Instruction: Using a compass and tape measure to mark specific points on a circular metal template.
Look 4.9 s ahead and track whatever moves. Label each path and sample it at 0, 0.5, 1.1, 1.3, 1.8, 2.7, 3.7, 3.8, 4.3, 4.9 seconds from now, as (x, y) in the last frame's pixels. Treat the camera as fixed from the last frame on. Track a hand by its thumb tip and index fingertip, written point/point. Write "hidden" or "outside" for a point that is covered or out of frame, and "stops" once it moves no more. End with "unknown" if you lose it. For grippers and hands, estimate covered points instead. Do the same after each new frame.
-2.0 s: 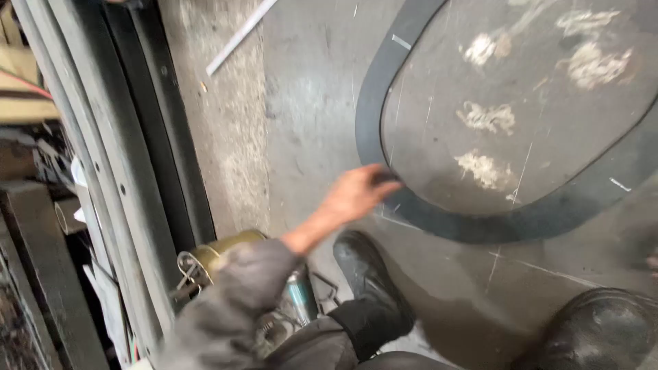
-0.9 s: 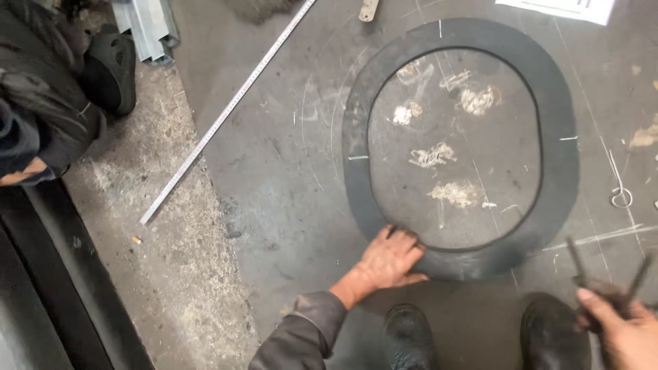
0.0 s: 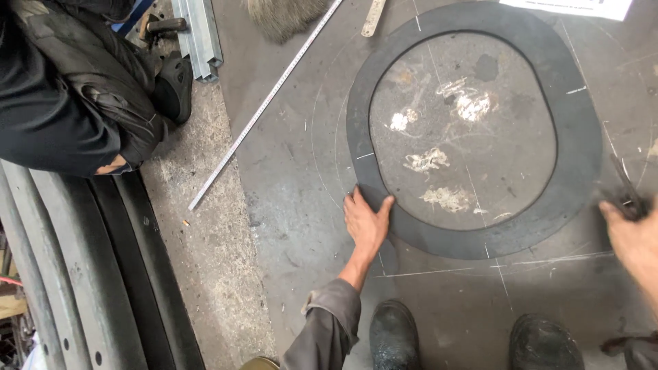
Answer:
metal divider compass: (627, 193) (585, 173) (580, 171) (576, 165) (570, 161) (567, 155) (565, 155) (564, 156) (568, 158) (576, 169)
left hand: (392, 199)/(355, 186) (393, 198)/(355, 187) (397, 193)/(359, 180) (394, 191)/(356, 180) (393, 190)/(355, 178) (394, 188)/(356, 176) (391, 186)/(354, 176) (391, 187)/(354, 178) (393, 191)/(355, 181) (395, 193)/(356, 180)
right hand: (604, 206)/(638, 208) (562, 185)/(587, 197) (561, 182)/(612, 179) (558, 178)/(603, 173) (559, 178)/(597, 172) (547, 169)/(596, 165) (545, 171)/(592, 169) (546, 172)/(594, 170) (546, 169)/(599, 165) (558, 181)/(606, 174)

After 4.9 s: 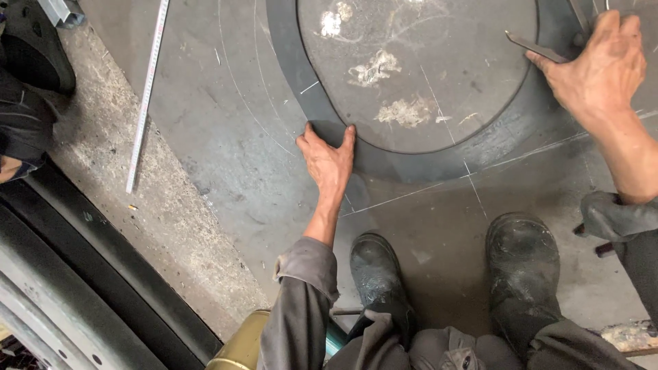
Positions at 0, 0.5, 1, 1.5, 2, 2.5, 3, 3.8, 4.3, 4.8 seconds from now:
dark oval metal ring template: (442, 166) (443, 164) (452, 151) (451, 146) (439, 142) (434, 138) (433, 122) stops
metal divider compass: (561, 43) (569, 41) (571, 36) (577, 39) (593, 21) (630, 28) (601, 40) (584, 53) (589, 58) (587, 64)
left hand: (353, 129)/(306, 125) (354, 125)/(307, 121) (367, 141)/(324, 117) (379, 148)/(339, 118) (372, 149)/(333, 121) (368, 149)/(330, 122) (382, 150)/(344, 112) (403, 157)/(400, 113) stops
right hand: (541, 63)/(598, 41) (549, 62)/(603, 40) (572, 42)/(576, 33) (566, 47)/(571, 45) (564, 40)/(617, 31) (605, 49)/(643, 40) (575, 63)/(616, 54) (556, 70)/(592, 59) (560, 72)/(593, 66) (559, 80)/(594, 70)

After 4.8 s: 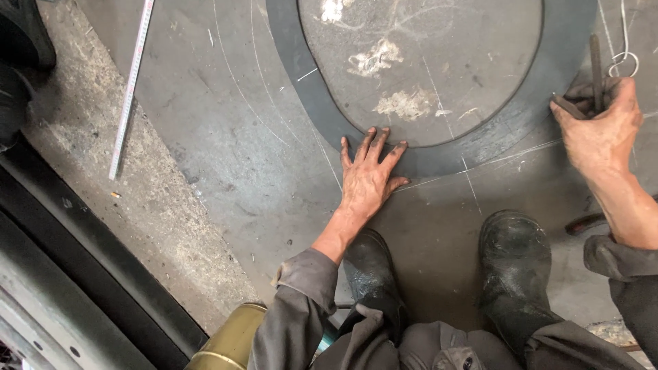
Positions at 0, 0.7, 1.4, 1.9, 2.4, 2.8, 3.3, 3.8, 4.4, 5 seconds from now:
metal divider compass: (586, 95) (583, 103) (582, 108) (581, 111) (561, 178) (470, 214) (462, 212) (454, 207) (456, 210) (449, 203)
left hand: (406, 185)/(404, 143) (405, 189)/(404, 148) (403, 186)/(404, 146) (402, 186)/(404, 145) (413, 199)/(405, 171) (442, 196)/(446, 193) (431, 183)/(439, 191) (428, 178)/(436, 183) (428, 182)/(434, 192) (425, 172)/(432, 178)
right hand: (558, 109)/(593, 100) (557, 116)/(588, 108) (556, 120)/(586, 115) (555, 122)/(589, 112) (536, 172)/(545, 164) (472, 208)/(463, 212) (475, 203)/(453, 210) (468, 204)/(450, 215) (469, 209)/(462, 211) (459, 200)/(450, 201)

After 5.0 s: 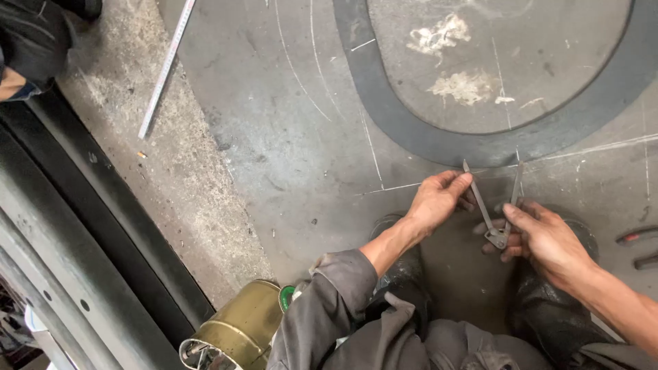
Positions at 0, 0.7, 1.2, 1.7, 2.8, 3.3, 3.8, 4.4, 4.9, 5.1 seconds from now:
metal divider compass: (496, 209) (492, 202) (490, 204) (495, 205) (490, 210) (490, 211) (483, 212) (483, 210) stops
left hand: (470, 175)/(476, 182) (468, 167)/(474, 179) (464, 169)/(471, 179) (468, 170)/(476, 183) (461, 172)/(469, 185) (459, 174)/(467, 185) (459, 172)/(466, 183) (457, 172)/(463, 182) stops
right hand: (509, 205)/(496, 206) (507, 197)/(495, 200) (503, 199)/(491, 201) (508, 200)/(499, 201) (504, 202)/(488, 207) (503, 204)/(490, 208) (499, 205)/(480, 212) (502, 201)/(481, 210) (499, 204)/(483, 206) (501, 204)/(485, 212)

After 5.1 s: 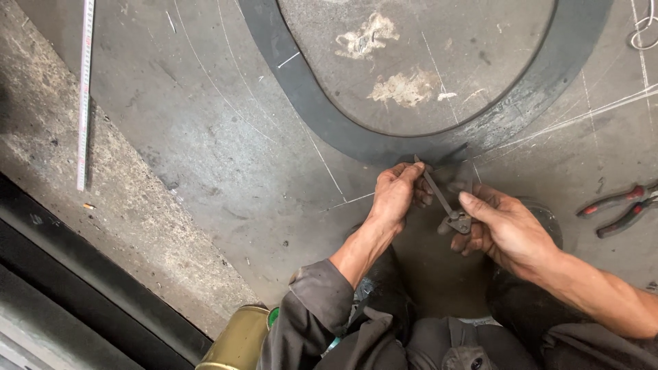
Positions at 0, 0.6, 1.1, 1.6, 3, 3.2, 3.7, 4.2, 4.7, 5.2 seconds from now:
metal divider compass: (448, 197) (451, 199) (453, 195) (470, 178) (529, 167) (534, 161) (514, 161) (519, 157) (521, 154) (525, 149)
left hand: (419, 163)/(429, 171) (420, 164)/(430, 169) (422, 164)/(430, 171) (421, 151)/(435, 163) (475, 147)/(485, 165) (475, 145)/(486, 164) (466, 143)/(477, 160) (469, 151)/(480, 153) (468, 150)/(478, 154) (471, 148)/(483, 151)
right hand: (467, 194)/(454, 201) (470, 195)/(460, 200) (449, 237)/(466, 178) (488, 201)/(491, 178) (553, 161)/(556, 140) (558, 147)/(559, 130) (517, 171)/(544, 137) (525, 181)/(549, 131) (530, 179)/(551, 129) (531, 172)/(550, 121)

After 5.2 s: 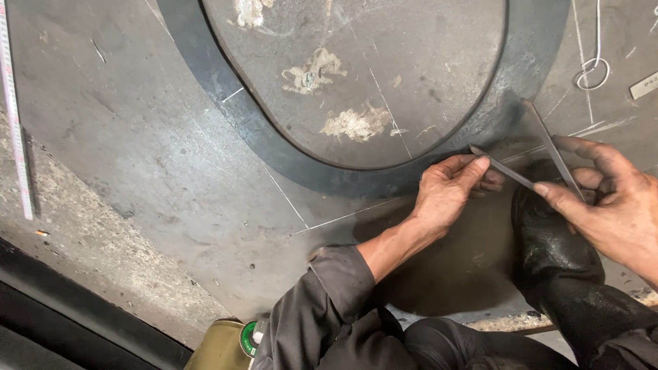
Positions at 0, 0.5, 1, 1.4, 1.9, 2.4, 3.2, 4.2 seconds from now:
metal divider compass: (537, 166) (540, 168) (535, 155) (540, 156) (535, 164) (558, 174) (549, 161) (527, 154)
left hand: (482, 161)/(491, 163) (487, 164)/(495, 169) (487, 160)/(494, 164) (488, 156)/(495, 162) (481, 167)/(488, 173) (460, 218)/(457, 209) (499, 166)/(502, 160) (480, 163)/(485, 153)
right hand: (543, 190)/(564, 141) (548, 193)/(569, 144) (558, 161)/(568, 130) (561, 160)/(572, 136) (555, 167)/(569, 145) (559, 195)/(577, 144) (553, 185)/(568, 130) (538, 181)/(553, 123)

